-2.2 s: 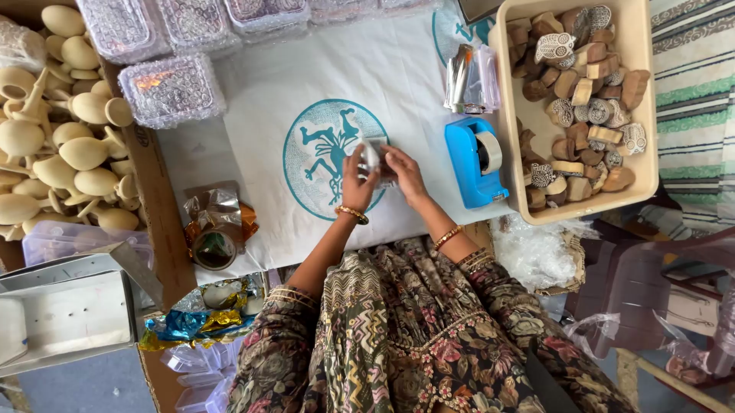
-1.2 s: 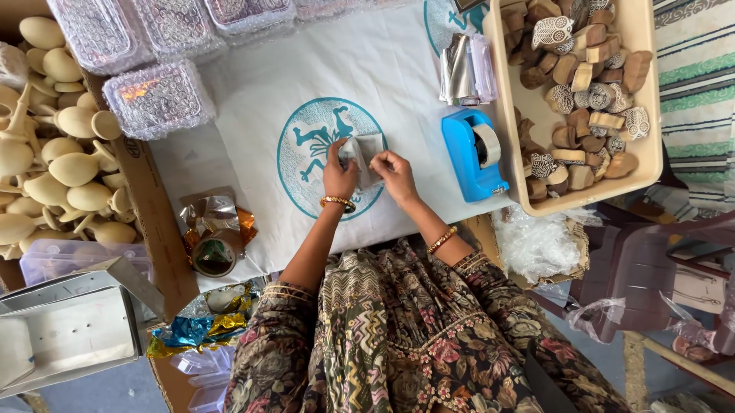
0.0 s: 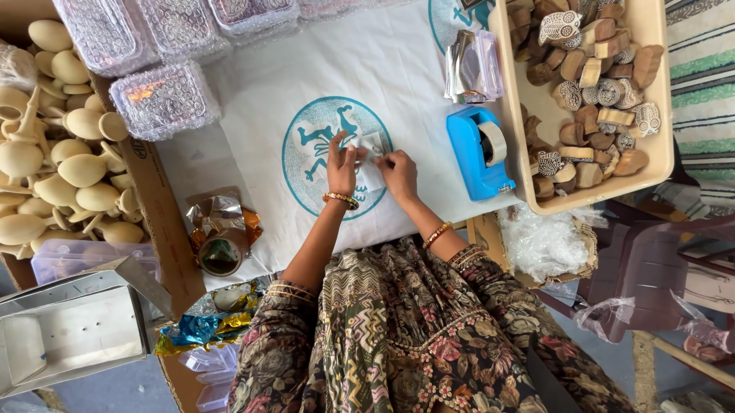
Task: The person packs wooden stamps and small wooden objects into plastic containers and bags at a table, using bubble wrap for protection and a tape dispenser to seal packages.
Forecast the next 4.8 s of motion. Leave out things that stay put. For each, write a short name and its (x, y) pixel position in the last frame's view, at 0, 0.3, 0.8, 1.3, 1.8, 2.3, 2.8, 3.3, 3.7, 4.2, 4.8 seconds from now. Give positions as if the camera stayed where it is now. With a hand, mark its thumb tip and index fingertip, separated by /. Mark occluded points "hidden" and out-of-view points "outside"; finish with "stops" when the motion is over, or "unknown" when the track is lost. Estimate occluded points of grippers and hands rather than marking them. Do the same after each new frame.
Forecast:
small folded white cloth: (371, 157) (379, 154) (377, 147) (401, 124) (413, 127) (413, 127) (413, 127) (413, 127) (413, 127) (413, 127) (405, 126)
wooden stamp with dark dotted floral face: (549, 162) (549, 162) (549, 162) (549, 162) (549, 162) (549, 162) (548, 157) (450, 137) (320, 135) (308, 140) (308, 140)
wooden stamp with white paisley face: hidden hidden hidden hidden hidden (565, 116) hidden hidden hidden (356, 128) (355, 127)
left hand: (352, 145)/(346, 133) (369, 163)/(377, 140) (378, 156)/(368, 121) (383, 136)/(384, 126) (358, 172)/(359, 165) (356, 173)/(357, 166) (364, 174)/(365, 166) (325, 187)/(324, 178) (291, 199)/(295, 195) stops
right hand: (376, 158)/(382, 161) (378, 160)/(390, 142) (379, 169)/(386, 158) (403, 152)/(406, 125) (552, 96)/(560, 84) (570, 109)/(572, 92) (541, 173)/(549, 141) (432, 144)/(442, 131) (316, 149)/(334, 126) (351, 148)/(348, 110) (415, 118)/(416, 93)

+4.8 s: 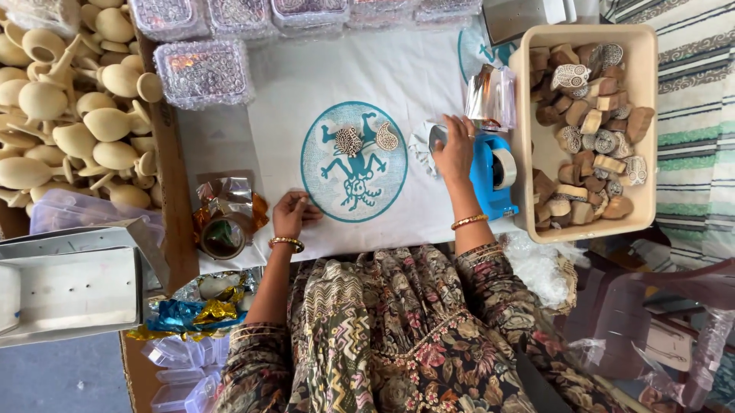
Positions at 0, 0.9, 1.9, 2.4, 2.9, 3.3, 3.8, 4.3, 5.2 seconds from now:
small folded white cloth: (426, 146) (427, 138) (386, 120) (376, 159) (378, 152) (396, 143) (395, 148) (395, 149) (392, 138)
wooden stamp with white paisley face: (386, 139) (386, 139) (386, 139) (386, 139) (386, 139) (380, 140) (379, 151) (379, 144) (386, 157)
left hand: (303, 198)/(307, 195) (310, 197)/(313, 194) (387, 194)/(384, 154) (387, 195)/(378, 158) (385, 193)/(380, 163) (383, 154)/(372, 137) (381, 159)/(376, 138) (384, 147)/(378, 129) (403, 164)/(380, 138)
right hand: (439, 139)/(445, 117) (428, 149)/(429, 129) (397, 136)/(385, 112) (391, 167)/(375, 149) (388, 171)/(378, 145) (399, 154)/(402, 149) (396, 159)/(391, 157) (392, 156)/(385, 152) (401, 153)/(395, 146)

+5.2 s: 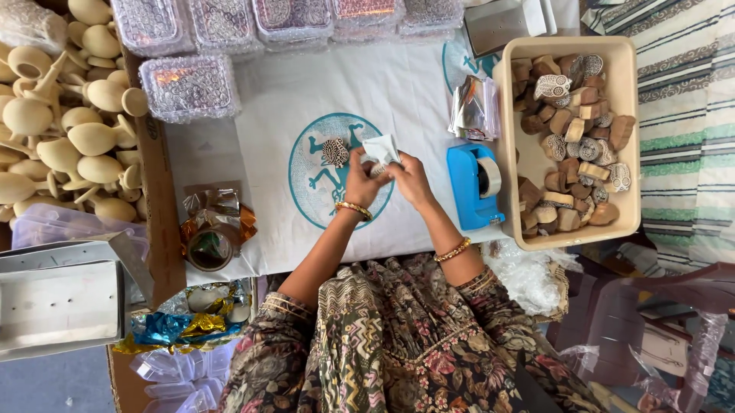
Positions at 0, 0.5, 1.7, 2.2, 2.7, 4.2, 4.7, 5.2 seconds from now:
small folded white cloth: (381, 150) (397, 144) (392, 147) (391, 143) (383, 150) (378, 147) (376, 149) (391, 139)
wooden stamp with white paisley face: (376, 169) (384, 168) (384, 165) (383, 162) (367, 149) (363, 163) (367, 165) (350, 153)
left hand: (392, 175)/(369, 150) (396, 171)/(382, 158) (391, 174)/(375, 158) (388, 175)/(382, 151) (365, 152)/(362, 132) (370, 166)/(335, 137) (373, 163)/(359, 145) (354, 152)/(348, 136)
right hand: (390, 165)/(384, 158) (396, 150)/(388, 145) (395, 155)/(387, 149) (390, 160)/(382, 154) (381, 163)/(374, 160) (379, 162)/(372, 156) (381, 160)/(376, 152) (392, 155)/(389, 142)

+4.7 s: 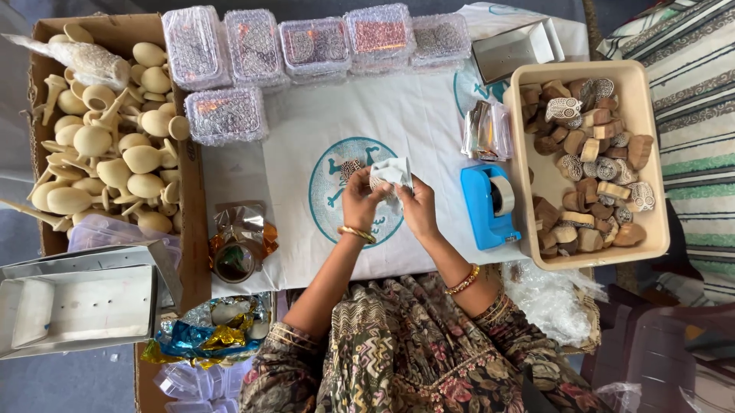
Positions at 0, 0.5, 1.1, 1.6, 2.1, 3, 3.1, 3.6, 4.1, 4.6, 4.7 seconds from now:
small folded white cloth: (392, 173) (406, 164) (420, 179) (399, 182) (398, 176) (399, 174) (397, 175) (408, 170) (422, 163) (397, 179) (393, 184)
wooden stamp with white paisley face: (381, 186) (366, 175) (395, 189) (384, 186) (380, 181) (381, 175) (382, 180) (390, 182) (398, 189) (385, 189) (378, 189)
left hand: (388, 185)/(376, 169) (371, 176)/(366, 161) (399, 187)/(400, 172) (392, 189)/(367, 162) (389, 184)/(358, 159) (387, 181)/(371, 160) (394, 187)/(379, 170) (398, 190)/(389, 171) (401, 192)/(394, 171) (393, 192)/(374, 157) (386, 190)/(370, 155)
right hand: (397, 183)/(392, 176) (407, 179)/(404, 167) (416, 182)/(407, 167) (397, 189)/(391, 172) (394, 184)/(387, 168) (395, 183)/(388, 161) (397, 180)/(390, 161) (399, 174)/(389, 162) (415, 174)/(406, 167) (394, 188)/(387, 174) (390, 191)/(385, 171)

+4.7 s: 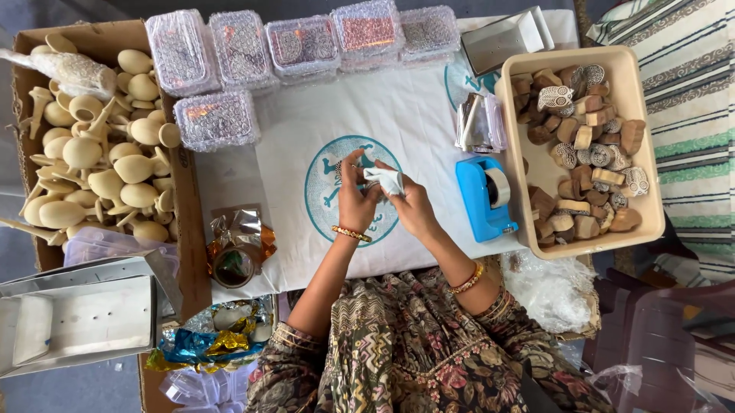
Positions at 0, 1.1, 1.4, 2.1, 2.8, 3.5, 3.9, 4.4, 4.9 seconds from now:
small folded white cloth: (386, 180) (389, 171) (398, 162) (385, 171) (389, 177) (406, 156) (403, 170) (380, 191) (390, 176)
wooden stamp with white paisley face: (371, 186) (372, 183) (376, 189) (374, 185) (373, 188) (395, 184) (380, 180) (343, 175) (367, 177)
left hand: (379, 187)/(361, 152) (385, 185)/(372, 172) (378, 183)/(366, 169) (391, 191)/(367, 166) (376, 184)/(347, 161) (407, 202)/(394, 170) (387, 189)/(376, 170) (352, 177)/(334, 168) (376, 184)/(364, 176)
right hand: (383, 188)/(377, 168) (393, 180)/(377, 180) (398, 169)/(388, 171) (384, 175)/(377, 164) (386, 182)/(378, 165) (405, 161)/(393, 150) (398, 177)/(388, 167) (394, 193)/(382, 175) (386, 183)/(380, 174)

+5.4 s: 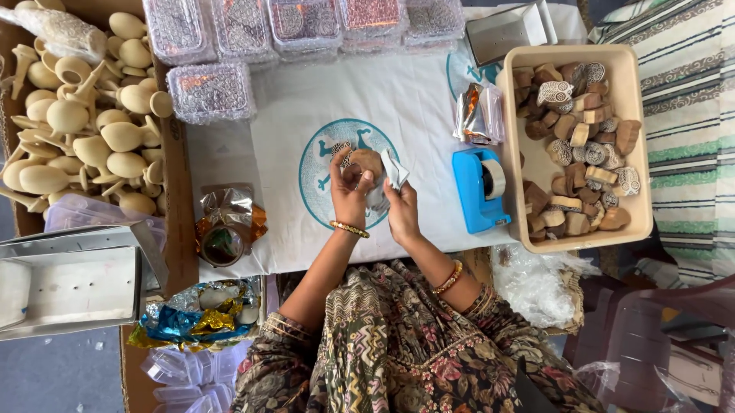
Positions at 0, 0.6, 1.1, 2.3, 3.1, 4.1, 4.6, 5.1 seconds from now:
small folded white cloth: (394, 170) (389, 175) (379, 161) (393, 151) (385, 154) (397, 154) stops
wooden stamp with dark dotted floral face: (342, 151) (342, 151) (341, 153) (370, 156) (369, 157) (379, 161) (375, 155) (382, 160)
wooden stamp with white paisley face: (364, 165) (381, 184) hidden hidden (391, 144) stops
left hand: (373, 174)/(350, 150) (368, 181)/(358, 168) (351, 167)/(333, 149) (381, 171)/(372, 150) (366, 172)/(358, 153) (380, 178)/(373, 153) (377, 170)/(366, 154) (389, 179)/(378, 156)
right hand: (388, 181)/(381, 175) (386, 184)/(383, 169) (401, 175)/(382, 151) (388, 160)/(383, 154) (380, 165)/(376, 170) (402, 159)/(389, 158) stops

